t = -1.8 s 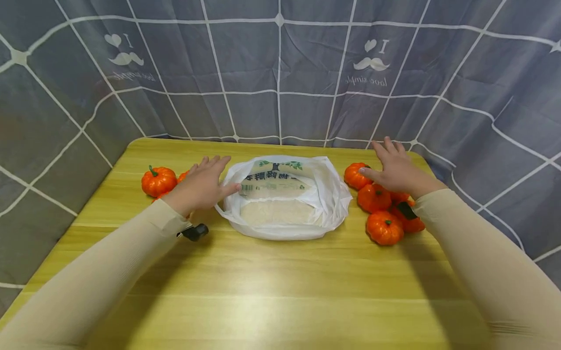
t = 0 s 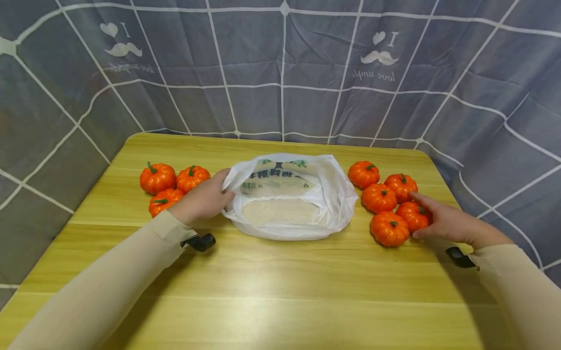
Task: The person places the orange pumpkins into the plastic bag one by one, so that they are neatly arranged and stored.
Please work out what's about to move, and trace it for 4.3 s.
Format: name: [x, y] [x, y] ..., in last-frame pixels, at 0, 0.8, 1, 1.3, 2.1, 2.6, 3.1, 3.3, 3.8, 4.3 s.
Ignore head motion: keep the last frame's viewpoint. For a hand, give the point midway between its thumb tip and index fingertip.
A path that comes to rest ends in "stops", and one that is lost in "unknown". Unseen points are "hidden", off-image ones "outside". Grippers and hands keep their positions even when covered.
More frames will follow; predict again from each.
small orange pumpkin: [413, 216] [411, 191] [394, 183] [339, 173] [275, 186] [272, 188] [266, 187] stops
left hand: [231, 179] [232, 184] [232, 184] [235, 183] [237, 182] [246, 186] [245, 185] [244, 185] stops
right hand: [407, 215] [402, 190] [386, 181] [331, 172] [270, 184] [268, 186] [263, 186] [262, 184] [262, 183] [326, 171]

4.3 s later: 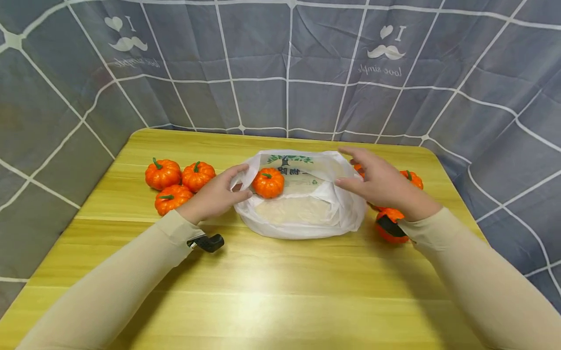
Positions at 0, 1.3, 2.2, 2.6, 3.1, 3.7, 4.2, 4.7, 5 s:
small orange pumpkin: [391, 226] [392, 226] [389, 211] [352, 190] [298, 172] [300, 176] [300, 180] [297, 180] [295, 179]
right hand: [333, 166] [390, 228] [382, 211] [341, 188] [289, 175] [292, 177] stops

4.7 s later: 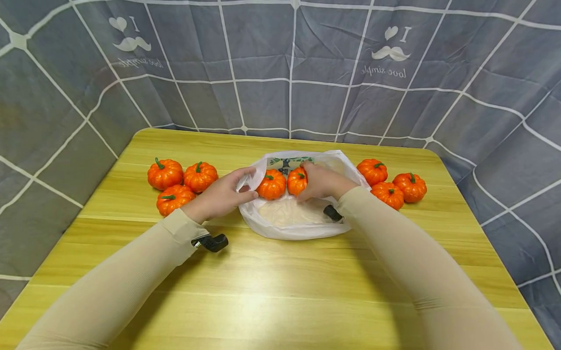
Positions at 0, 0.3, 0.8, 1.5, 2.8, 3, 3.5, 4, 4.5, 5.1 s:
right hand: [296, 181] [296, 179] [297, 179] [299, 178] [379, 150] [387, 154] [389, 163] [388, 170] [390, 172] [392, 175]

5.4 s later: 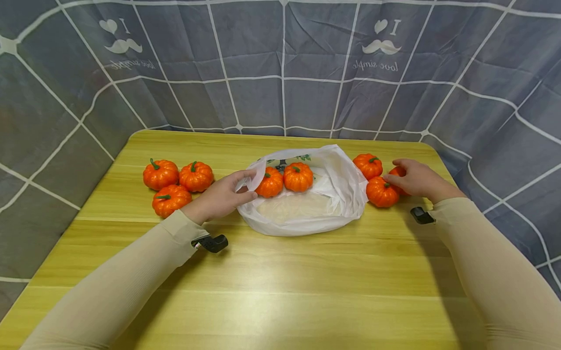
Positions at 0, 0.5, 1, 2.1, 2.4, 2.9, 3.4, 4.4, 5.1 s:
small orange pumpkin: [400, 179] [399, 180] [398, 180] [399, 180] [400, 180] [397, 180] [390, 174] [325, 167] [318, 180]
right hand: [388, 170] [390, 171] [390, 171] [396, 178] [397, 178] [393, 175] [386, 167] [321, 162] [316, 175]

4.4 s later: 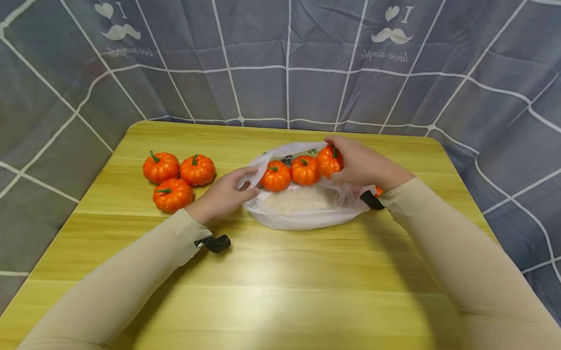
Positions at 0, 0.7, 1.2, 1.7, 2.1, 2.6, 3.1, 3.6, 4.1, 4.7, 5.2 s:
small orange pumpkin: [330, 161] [323, 174] [322, 170] [319, 174] [320, 173] stops
small orange pumpkin: [379, 193] [379, 193] [379, 193] [379, 193] [379, 193] [379, 193] [379, 193] [379, 193] [388, 195] [387, 193] [396, 154]
left hand: [255, 179] [252, 175] [251, 171] [249, 170] [247, 169] [246, 169] stops
right hand: [326, 157] [320, 169] [317, 165] [316, 169] [319, 170] [321, 169] [336, 156] [377, 167] [372, 190] [375, 189] [386, 154]

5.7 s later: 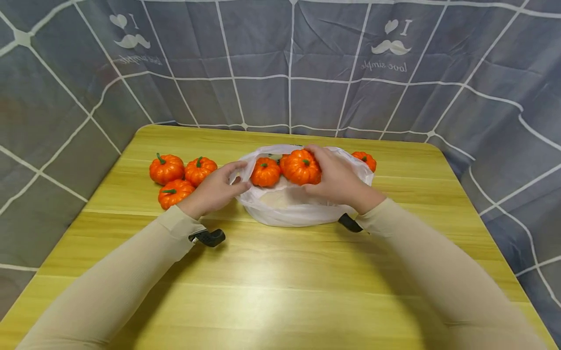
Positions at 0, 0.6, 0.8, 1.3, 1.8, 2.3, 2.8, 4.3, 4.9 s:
small orange pumpkin: [302, 167] [280, 184] [278, 186] [274, 190] [270, 195] stops
small orange pumpkin: [366, 160] [366, 160] [366, 160] [366, 160] [366, 160] [366, 160] [366, 160] [371, 159] [339, 146]
right hand: [300, 168] [277, 183] [275, 184] [271, 187] [268, 193] [269, 194] [352, 123] [367, 159] [338, 147]

